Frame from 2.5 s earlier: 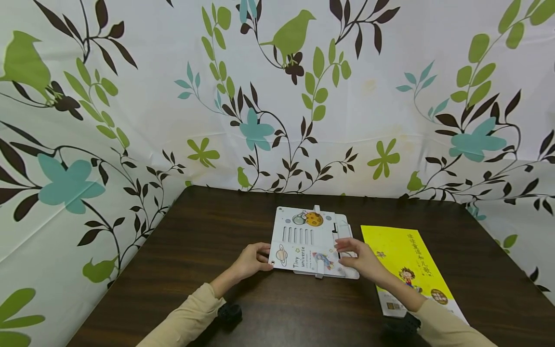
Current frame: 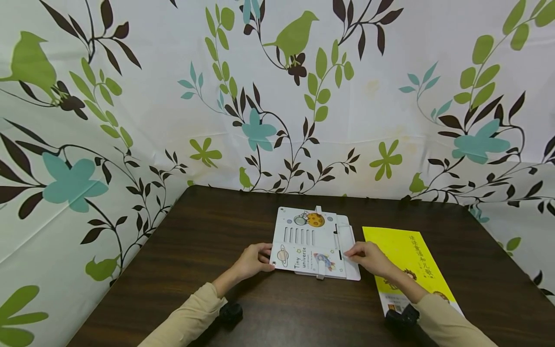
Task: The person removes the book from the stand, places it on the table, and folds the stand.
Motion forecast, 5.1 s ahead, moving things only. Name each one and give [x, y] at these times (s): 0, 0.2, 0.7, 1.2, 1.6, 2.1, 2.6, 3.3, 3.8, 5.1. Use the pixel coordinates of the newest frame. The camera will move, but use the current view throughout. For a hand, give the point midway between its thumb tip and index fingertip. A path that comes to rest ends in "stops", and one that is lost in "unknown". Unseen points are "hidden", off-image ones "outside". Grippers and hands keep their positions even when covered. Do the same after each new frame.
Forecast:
right hand: [347, 260] [345, 260] [344, 261] [325, 261] [318, 272] [317, 273] [317, 271] [318, 270] [318, 267] [319, 212]

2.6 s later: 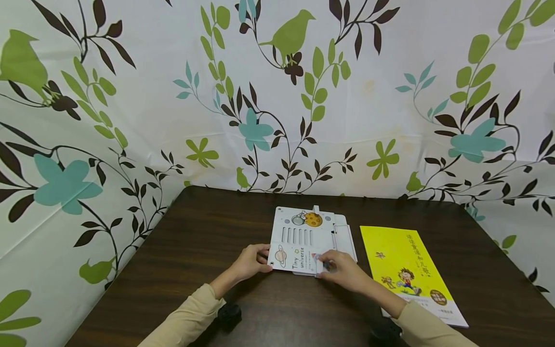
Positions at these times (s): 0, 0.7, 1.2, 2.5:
right hand: [315, 272] [316, 270] [316, 267] [317, 211]

